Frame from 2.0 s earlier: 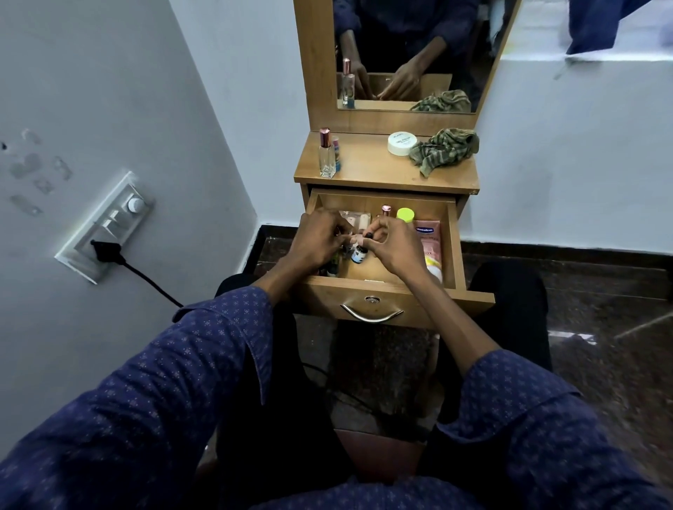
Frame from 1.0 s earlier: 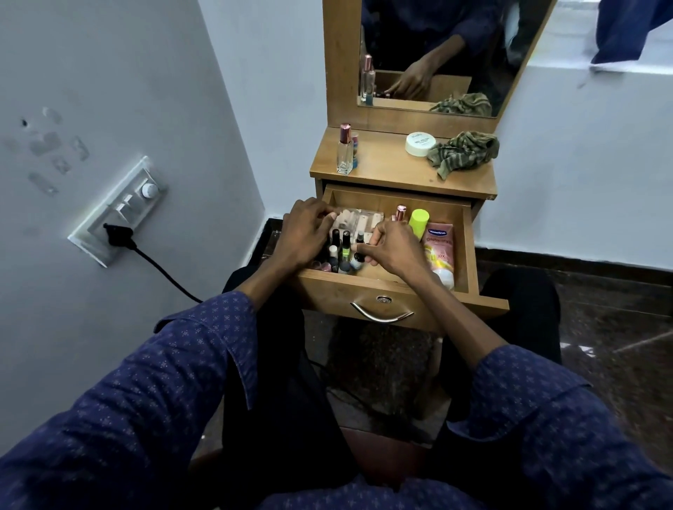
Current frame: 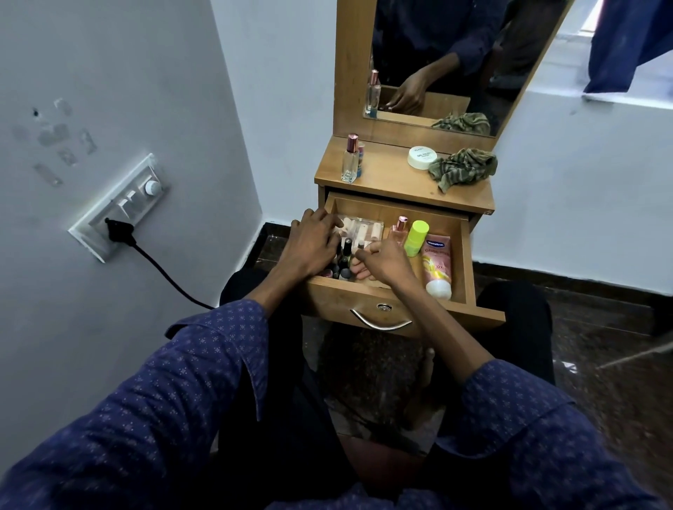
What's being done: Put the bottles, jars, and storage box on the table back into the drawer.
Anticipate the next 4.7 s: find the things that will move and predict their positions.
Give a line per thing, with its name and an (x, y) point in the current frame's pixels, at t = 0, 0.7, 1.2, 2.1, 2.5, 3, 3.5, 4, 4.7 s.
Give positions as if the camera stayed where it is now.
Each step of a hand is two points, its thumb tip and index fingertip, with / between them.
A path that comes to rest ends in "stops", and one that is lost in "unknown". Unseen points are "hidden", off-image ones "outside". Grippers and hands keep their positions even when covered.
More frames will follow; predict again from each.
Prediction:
slim lipstick tube: hidden (364, 261) (361, 270) (360, 268) (352, 272) (347, 273) stops
left hand: (337, 230)/(337, 224) (339, 231)/(338, 224) (335, 230)/(336, 226) (341, 273)/(353, 268) (341, 268)/(352, 265) (337, 250)/(354, 260) (334, 236)/(343, 234) (335, 243)/(342, 232) (347, 213)/(342, 204)
right hand: (356, 251)/(356, 266) (362, 262)/(365, 252) (358, 282)/(360, 277) (358, 277)/(365, 269) (346, 281)/(354, 277) (355, 280)/(353, 277) (355, 281)/(354, 274) (358, 282)/(356, 276) (373, 228)/(368, 227)

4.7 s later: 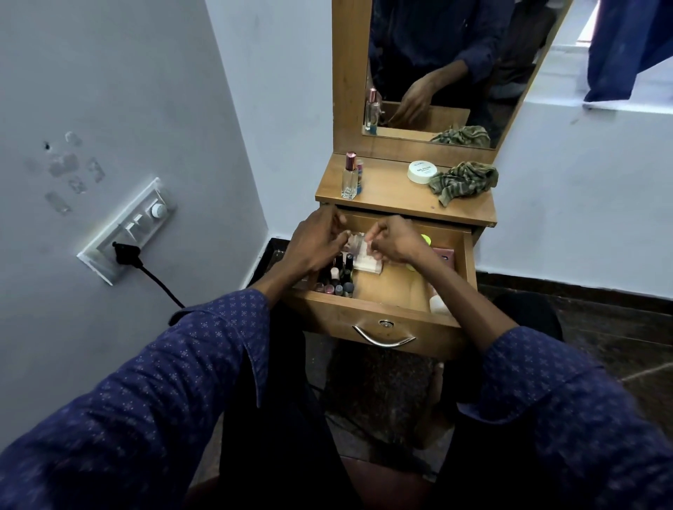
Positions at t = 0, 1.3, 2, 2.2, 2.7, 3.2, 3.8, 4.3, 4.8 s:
clear perfume bottle with rose cap: (349, 178) (362, 203) (366, 256) (365, 264) stops
small blue and pink tube: (360, 177) (377, 201) (386, 263) (384, 268) (378, 277) (366, 268) (334, 268) (331, 269) (342, 279)
left hand: (347, 230)/(342, 222) (365, 213)/(356, 209) (364, 264)/(362, 250) (363, 267)/(362, 255) (360, 268)/(360, 259) (360, 278)/(360, 257) (338, 263)/(335, 251) (332, 262)/(332, 256) (339, 274)/(342, 264)
right hand: (374, 244)/(369, 244) (376, 203)/(379, 192) (390, 257)/(397, 249) (386, 262)/(395, 254) (380, 273)/(389, 266) (365, 266)/(376, 263) (345, 295)/(343, 285) (346, 291)/(345, 287) (355, 294)/(352, 290)

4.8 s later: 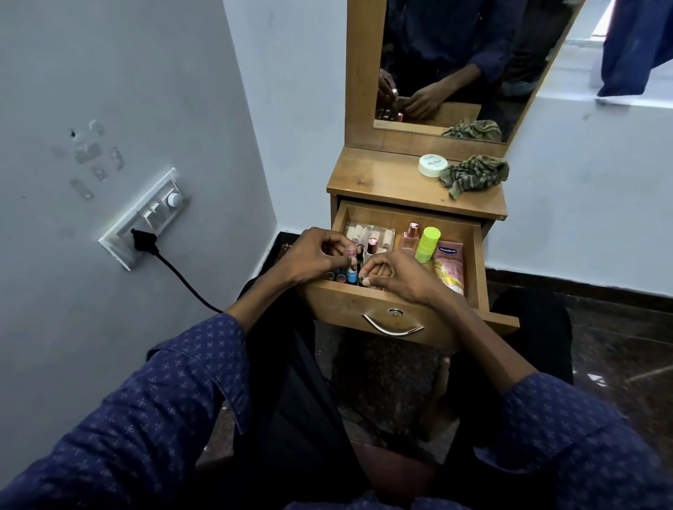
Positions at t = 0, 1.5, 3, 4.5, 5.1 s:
left hand: (349, 264)/(353, 253) (347, 255)/(356, 264) (418, 292)/(424, 294) (380, 234)/(375, 232) (373, 251)/(373, 238)
right hand: (365, 284)/(362, 279) (382, 272)/(381, 276) (443, 289)/(432, 292) (386, 285)/(388, 276) (378, 278)/(383, 270)

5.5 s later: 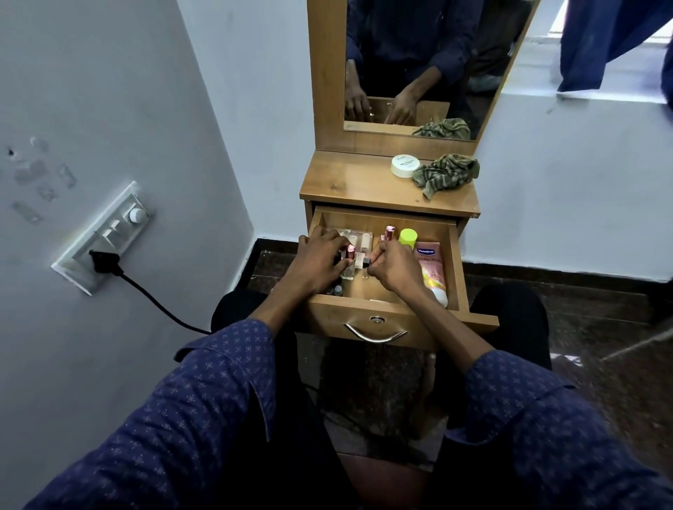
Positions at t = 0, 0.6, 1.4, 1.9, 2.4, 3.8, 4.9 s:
pink perfume bottle: (389, 236) (387, 243) (383, 254) (364, 279) (352, 274) (348, 269) (348, 269)
lime green bottle: (408, 239) (408, 239) hidden hidden hidden (405, 247) (353, 287)
right hand: (369, 274)/(371, 266) (375, 258)/(376, 250) (382, 253)/(394, 242) (359, 269)/(378, 275) (338, 277)/(354, 272) (405, 249)/(411, 228) (357, 299)/(355, 280)

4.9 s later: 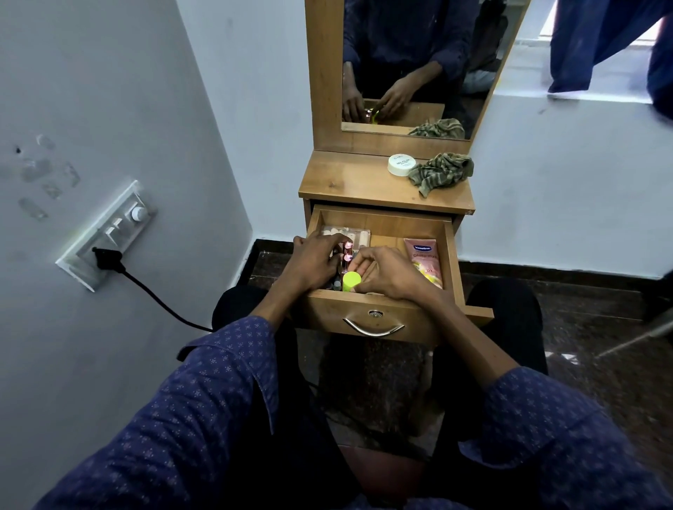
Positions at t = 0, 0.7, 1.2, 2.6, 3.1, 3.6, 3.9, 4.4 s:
round white cream jar: (402, 164) (402, 164) (402, 164) (402, 164) (404, 162) (403, 161) (392, 168) (389, 192)
left hand: (337, 253)/(347, 240) (336, 253)/(346, 241) (334, 254)/(345, 242) (379, 200)/(379, 188) (401, 176)/(389, 151) (407, 175)/(397, 157) (403, 177)/(380, 160) (398, 208)/(388, 183)
right hand: (356, 293)/(354, 275) (368, 260)/(363, 252) (364, 266)/(362, 258) (404, 193)/(403, 184) (418, 178)/(414, 163) (420, 183)/(412, 167) (419, 177)/(408, 168) (398, 189)/(403, 179)

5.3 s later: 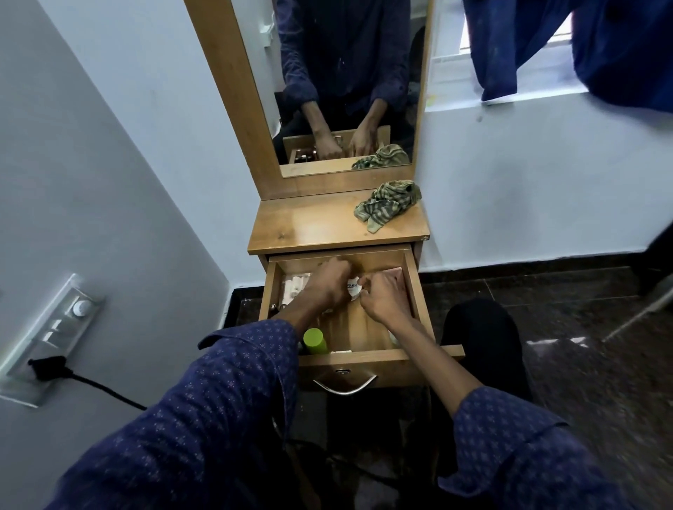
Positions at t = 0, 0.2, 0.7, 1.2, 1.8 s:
wooden drawer with metal handle: (343, 329) (343, 329) (343, 329) (343, 329) (342, 312)
left hand: (349, 294)/(351, 282) (346, 290)/(348, 281) (354, 285)/(350, 282) (348, 374)/(340, 313) (344, 342)/(309, 278)
right hand: (363, 294)/(360, 283) (366, 298)/(361, 285) (354, 288)/(351, 285) (356, 373)/(353, 339) (363, 345)/(350, 283)

